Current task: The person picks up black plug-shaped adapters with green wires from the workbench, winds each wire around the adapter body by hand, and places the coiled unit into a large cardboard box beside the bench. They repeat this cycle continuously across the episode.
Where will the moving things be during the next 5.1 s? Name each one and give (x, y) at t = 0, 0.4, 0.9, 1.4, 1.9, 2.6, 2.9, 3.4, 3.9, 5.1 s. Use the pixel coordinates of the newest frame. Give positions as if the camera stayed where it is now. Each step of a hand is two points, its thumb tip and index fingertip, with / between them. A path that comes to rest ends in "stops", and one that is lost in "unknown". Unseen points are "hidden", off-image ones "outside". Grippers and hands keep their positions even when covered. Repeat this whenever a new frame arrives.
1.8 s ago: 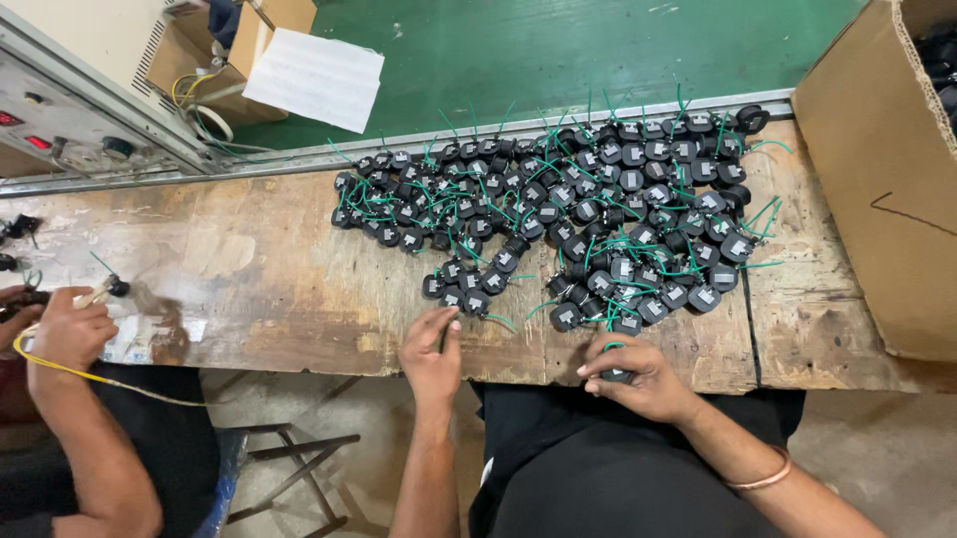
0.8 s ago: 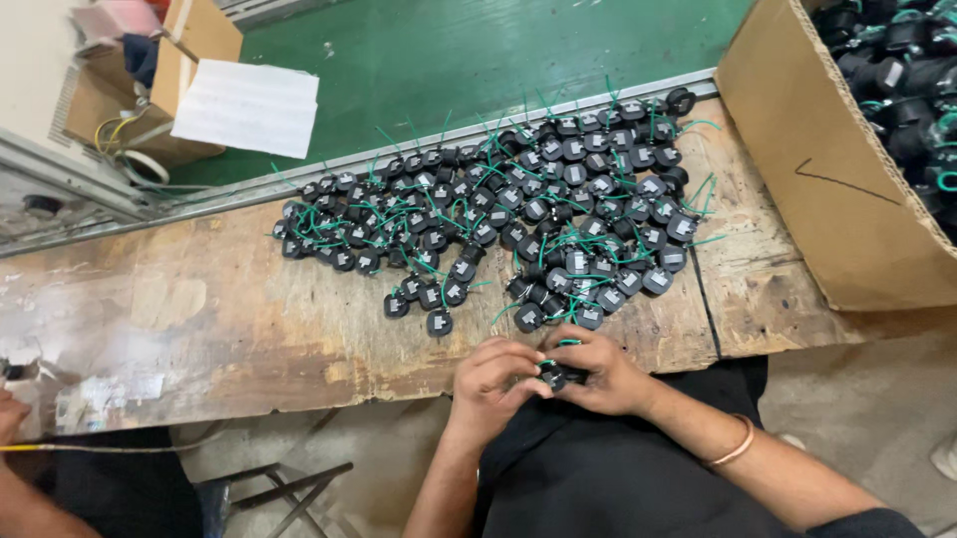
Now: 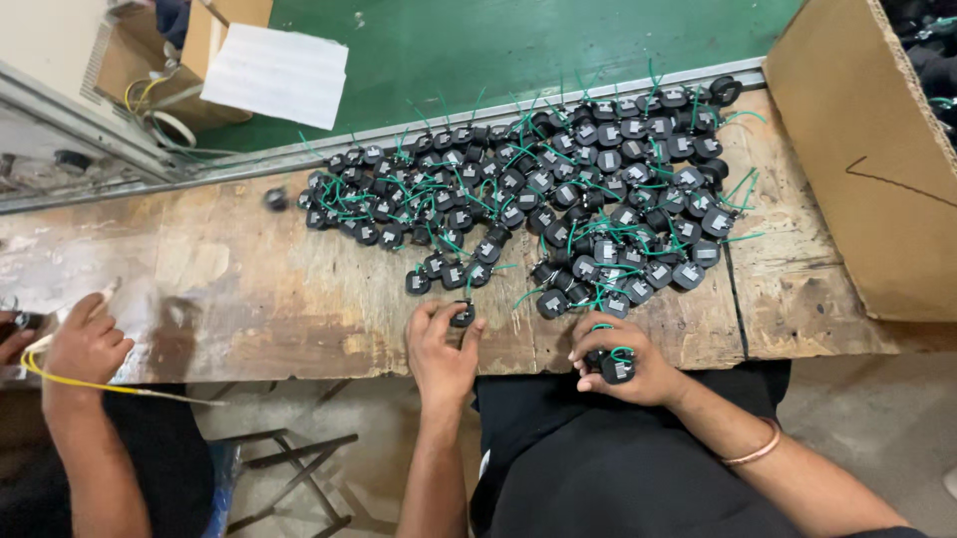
black adapter with green wire: (618, 363) (622, 363) (605, 371) (617, 365) (637, 349) (656, 335) (639, 343) (636, 354) (650, 328) (650, 353)
black adapter with green wire: (462, 315) (536, 356) (574, 364) (584, 363) (608, 339) (631, 317) (610, 327) (609, 342) (631, 308) (643, 328)
black adapter with green wire: (435, 265) (435, 265) (435, 265) (440, 278) (444, 290) (495, 323) (591, 348) (581, 360) (596, 330) (603, 334)
black adapter with green wire: (453, 275) (453, 275) (453, 275) (453, 275) (462, 302) (477, 303) (484, 303) (484, 303) (487, 303) (592, 363)
left hand: (475, 326)/(458, 310) (535, 354)/(529, 338) (569, 369)/(557, 360) (473, 299)/(444, 275) (457, 312)/(445, 290) (487, 311)/(479, 307) (585, 324)/(592, 319) (547, 343)/(531, 347) (481, 308)/(476, 296) (454, 293)/(433, 281)
right hand: (578, 389)/(576, 363) (581, 386)/(570, 337) (571, 389)/(567, 349) (580, 392)/(568, 358) (617, 370)/(581, 340) (637, 356)/(610, 316) (606, 360)/(592, 322) (596, 370)/(588, 344) (615, 340)/(604, 306) (605, 372)/(604, 319)

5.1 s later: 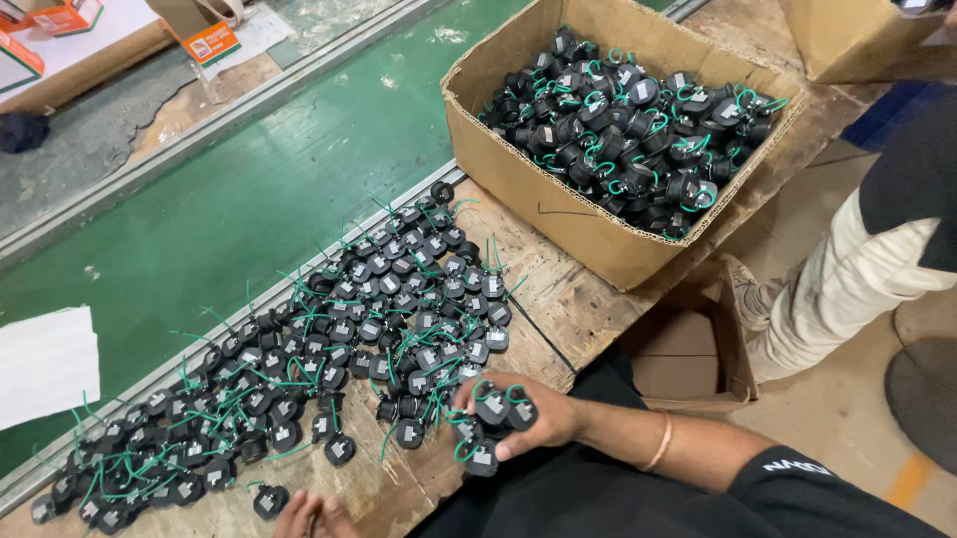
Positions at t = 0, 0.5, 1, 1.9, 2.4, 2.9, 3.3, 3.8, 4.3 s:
black adapter with green wire: (520, 412) (762, 46) hidden hidden hidden hidden hidden hidden hidden
black adapter with green wire: (490, 405) (748, 14) hidden hidden hidden hidden hidden hidden hidden
black adapter with green wire: (481, 457) (696, 70) hidden hidden hidden hidden hidden hidden hidden
black adapter with green wire: (339, 448) (354, 454) (372, 471) (477, 458) (491, 442) hidden hidden hidden hidden
black adapter with green wire: (408, 433) (408, 433) (408, 433) (408, 433) (411, 446) (489, 454) (483, 461) (482, 454) (492, 424)
left hand: (335, 473)/(307, 477) (374, 455)/(326, 442) (373, 468)/(359, 466) (472, 444)/(454, 451) (432, 441)/(410, 434) (482, 440)/(476, 432) (486, 444)/(462, 449) (481, 438)/(461, 444) (389, 395)/(368, 387)
right hand: (498, 456)/(470, 409) (715, 76)/(736, 10) (613, 191)/(614, 177) (489, 473)/(476, 443) (498, 454)/(471, 437) (498, 473)/(476, 441) (493, 474)/(479, 451) (489, 467)/(475, 441) (494, 444)/(472, 424)

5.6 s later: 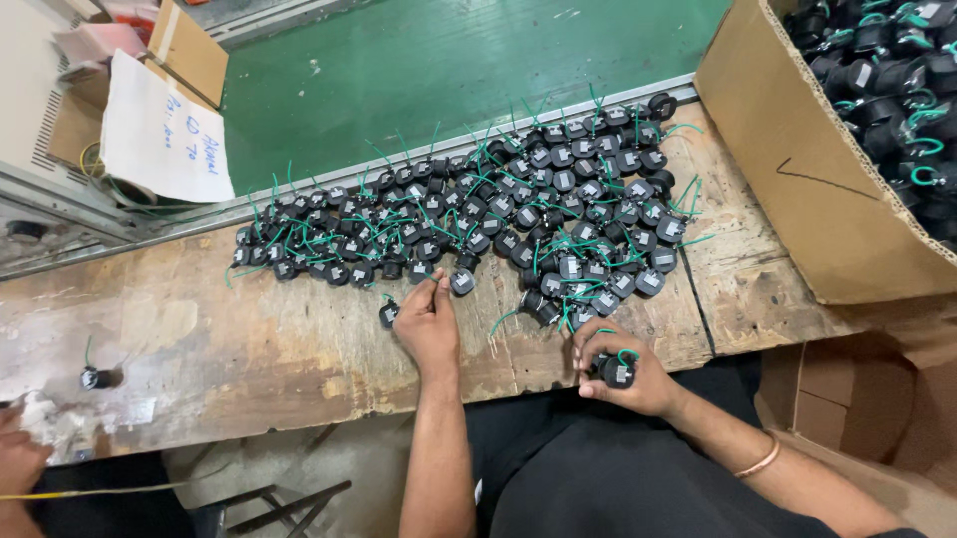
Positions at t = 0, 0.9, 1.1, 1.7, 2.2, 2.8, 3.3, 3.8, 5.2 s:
black adapter with green wire: (618, 371) (606, 380) (622, 373) (650, 330) (650, 336) (659, 322) (654, 328) (645, 341) hidden
black adapter with green wire: (462, 279) (573, 371) (591, 370) (627, 315) (626, 318) (638, 308) (633, 304) (629, 319) hidden
black adapter with green wire: (389, 314) (389, 314) (389, 314) (528, 356) (597, 338) (610, 326) (599, 314) (609, 329) hidden
left hand: (445, 280)/(435, 268) (576, 359)/(551, 357) (475, 339)/(459, 340) (512, 340)/(511, 332) (593, 342)/(579, 332) (458, 287)/(417, 251) (573, 333)/(571, 325) (592, 336)/(571, 332) (483, 296)/(423, 241)
right hand: (580, 392)/(588, 372) (574, 392)/(568, 356) (585, 394)/(576, 359) (631, 344)/(610, 302) (609, 353)/(606, 313) (633, 330)/(618, 290) (624, 339)/(615, 285) (608, 353)/(609, 304) outside

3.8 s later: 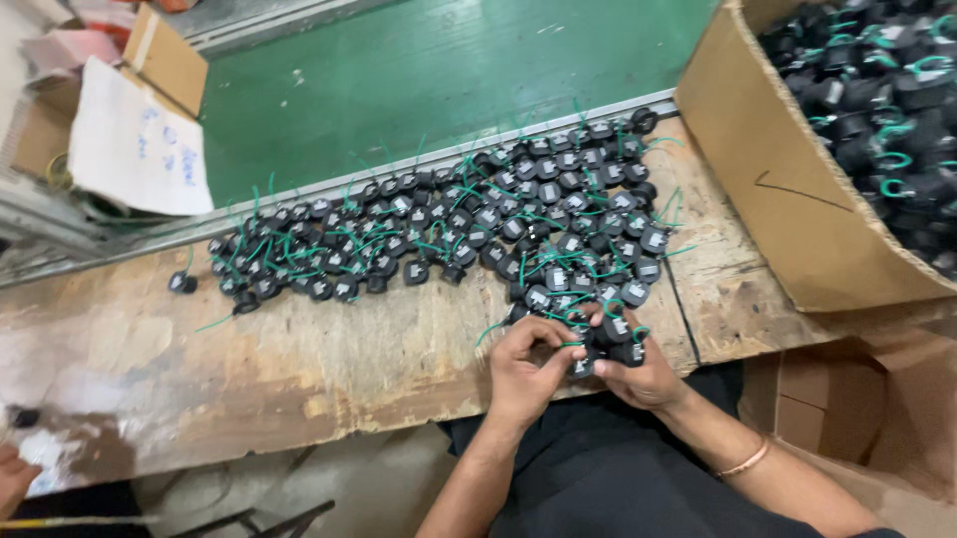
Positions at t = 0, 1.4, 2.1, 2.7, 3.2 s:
black adapter with green wire: (416, 272) hidden (538, 382) (570, 400) (594, 370)
left hand: (580, 348)/(559, 343) (470, 308)/(409, 254) (539, 362)/(533, 354) (566, 378)/(548, 375) (500, 331)/(498, 307)
right hand: (596, 364)/(596, 315) (874, 12)/outside (578, 395)/(554, 339) (560, 407)/(555, 379) (574, 385)/(563, 356)

